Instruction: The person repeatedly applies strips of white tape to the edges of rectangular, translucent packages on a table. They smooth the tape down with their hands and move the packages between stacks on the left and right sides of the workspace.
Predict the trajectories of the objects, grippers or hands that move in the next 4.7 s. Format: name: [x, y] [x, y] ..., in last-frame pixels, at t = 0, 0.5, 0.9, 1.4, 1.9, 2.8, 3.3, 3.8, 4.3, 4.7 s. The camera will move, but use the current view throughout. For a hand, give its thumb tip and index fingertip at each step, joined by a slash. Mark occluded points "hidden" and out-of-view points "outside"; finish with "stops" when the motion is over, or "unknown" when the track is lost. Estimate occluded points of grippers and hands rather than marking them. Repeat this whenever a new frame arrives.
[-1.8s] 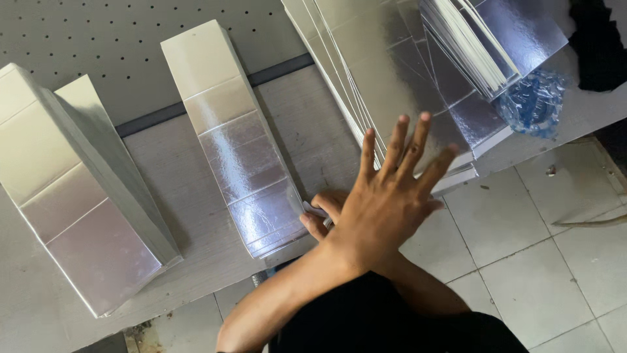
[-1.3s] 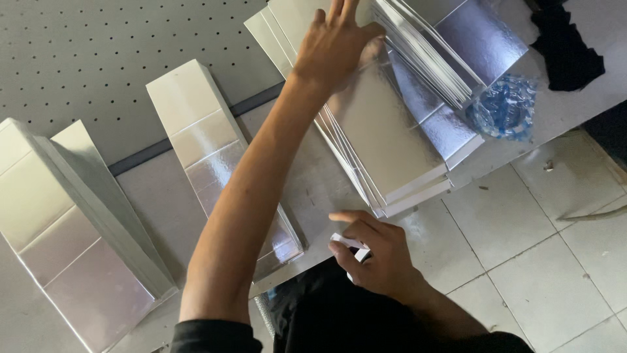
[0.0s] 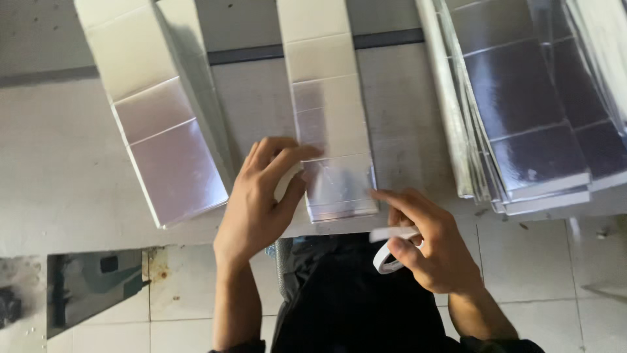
white tape roll: [394, 255] [338, 238] [342, 242] [344, 240] [365, 233] [404, 219] [404, 228] [401, 227] [403, 232] [400, 238]
left hand: [312, 177]/[327, 156] [287, 219]/[308, 197] [292, 214]/[305, 198] [310, 213]/[315, 198] [310, 211]/[314, 198] [308, 213]/[315, 201] [307, 213]/[314, 199] [334, 210]/[319, 195] [307, 208]/[319, 198] [318, 201]/[327, 184]
right hand: [394, 234]/[375, 191] [323, 212]/[333, 222] [317, 207]/[328, 218] [323, 204]/[332, 215] [328, 211]/[348, 190] [379, 193]/[401, 209] [365, 204]/[397, 210] [362, 204]/[398, 208] [364, 203]/[399, 212] [361, 206]/[386, 213]

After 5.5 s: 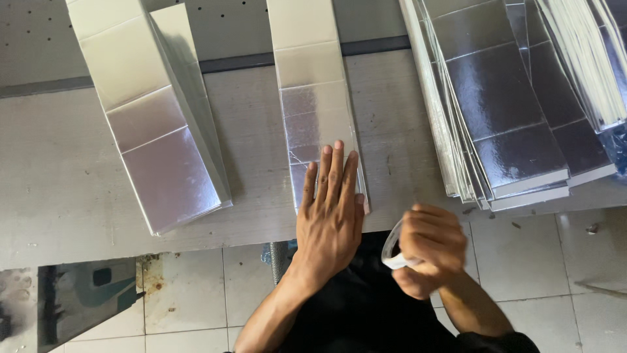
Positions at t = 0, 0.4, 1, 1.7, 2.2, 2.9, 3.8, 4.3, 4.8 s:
white tape roll: [398, 244] [407, 222] [400, 212] [412, 220] [358, 253] [332, 239] [384, 221] [391, 228] [390, 232]
creased silver foil sheet: [315, 98] [316, 105] [495, 58] [488, 70] stops
left hand: [359, 197]/[353, 156] [349, 222]/[358, 180] [499, 162]/[562, 142] [514, 231]/[580, 213] [281, 209]/[297, 201] [290, 216]/[301, 203] [303, 219]/[307, 204] [306, 216]/[310, 203] [346, 210]/[315, 203]
right hand: [379, 260]/[411, 262] [401, 177]/[393, 194] [390, 176]/[391, 170] [393, 190]/[389, 184] [350, 230]/[338, 222] [316, 211]/[323, 221] [347, 217]/[367, 206] [360, 208]/[383, 218] [359, 208]/[384, 219]

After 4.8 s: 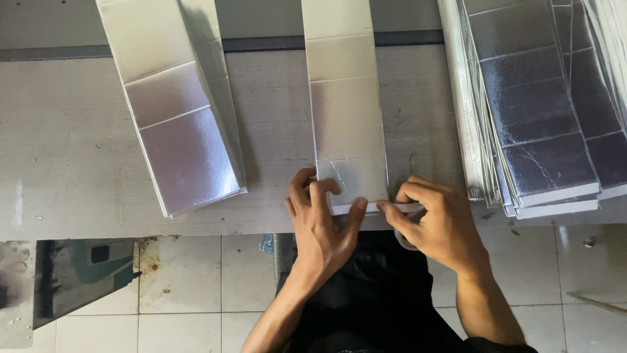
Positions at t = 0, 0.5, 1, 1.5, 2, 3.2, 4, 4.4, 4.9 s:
white tape roll: [410, 230] [415, 234] [414, 238] [415, 238] [431, 228] [419, 217] [356, 238] [351, 245] [349, 241]
creased silver foil sheet: [345, 90] [345, 90] [345, 90] [345, 90] [345, 93] [542, 75] stops
left hand: [367, 205]/[336, 194] [327, 210]/[342, 193] [360, 199]/[377, 170] [384, 197]/[381, 153] [372, 216]/[385, 169] [582, 245]/[599, 201] [308, 213]/[326, 197] [309, 209]/[324, 197] [323, 212]/[326, 198]
right hand: [380, 204]/[404, 217] [382, 205]/[403, 216] [391, 193]/[399, 217] [394, 191]/[393, 220] [433, 177]/[415, 196] [402, 210]/[401, 166] [337, 217]/[348, 229] [328, 211]/[340, 225] [332, 212]/[343, 222]

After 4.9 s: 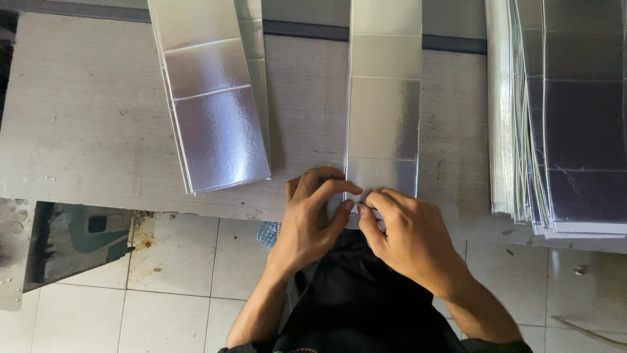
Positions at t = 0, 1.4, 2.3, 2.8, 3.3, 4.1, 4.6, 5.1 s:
white tape roll: [374, 238] [433, 235] [441, 242] [449, 236] [457, 230] [452, 195] [464, 217] [412, 241]
creased silver foil sheet: [385, 86] [385, 86] [385, 86] [385, 86] [385, 92] [607, 95] [590, 99] [590, 99]
left hand: [353, 206]/[359, 192] [362, 204]/[370, 192] [410, 205]/[432, 175] [420, 204]/[430, 158] [407, 217]/[428, 176] outside [580, 275]/outside [339, 195]/[359, 183]
right hand: [360, 207]/[370, 218] [409, 209]/[429, 220] [430, 195]/[423, 218] [430, 209]/[434, 235] [466, 182]/[443, 191] [438, 186]/[451, 196] [466, 192]/[462, 170] [411, 223]/[413, 236]

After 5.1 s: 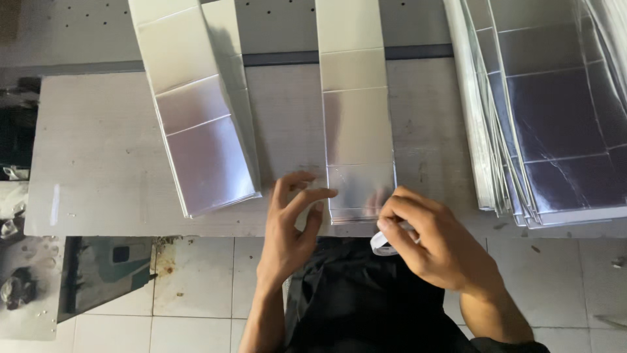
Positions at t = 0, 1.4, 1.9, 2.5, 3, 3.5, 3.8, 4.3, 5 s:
white tape roll: [387, 242] [349, 236] [411, 223] [414, 233] [415, 237] [420, 242] [423, 241] [440, 250] [424, 231]
left hand: [317, 205]/[332, 192] [329, 214]/[331, 198] [328, 215]/[333, 199] [334, 212]/[337, 199] [349, 207]/[350, 192] [349, 204]/[359, 183] [391, 204]/[405, 161] [399, 203]/[398, 160] [368, 216]/[375, 180]
right hand: [383, 225]/[388, 237] [338, 212]/[345, 221] [378, 215]/[392, 212] [389, 213]/[404, 222] [388, 210]/[404, 221] [394, 208]/[406, 219] [406, 199]/[408, 223] [454, 251]/[448, 255] [414, 192]/[413, 203]

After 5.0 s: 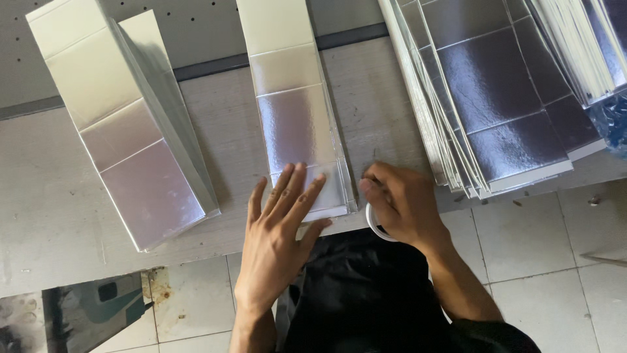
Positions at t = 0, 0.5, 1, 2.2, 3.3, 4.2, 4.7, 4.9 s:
white tape roll: [382, 219] [383, 217] hidden [409, 228] [325, 247] [323, 245] [379, 217] [376, 223]
creased silver foil sheet: [292, 98] [295, 100] [385, 93] [490, 54] stops
left hand: [323, 215]/[321, 178] [330, 226]/[330, 186] [377, 201]/[385, 186] [393, 221]/[400, 210] [277, 221]/[286, 206] [289, 224]/[288, 208] stops
right hand: [364, 181]/[369, 191] [361, 183]/[369, 189] [363, 203]/[368, 195] [374, 197]/[368, 143] [297, 217]/[309, 226] [298, 215]/[313, 221] [343, 220]/[359, 204] [347, 211]/[368, 216]

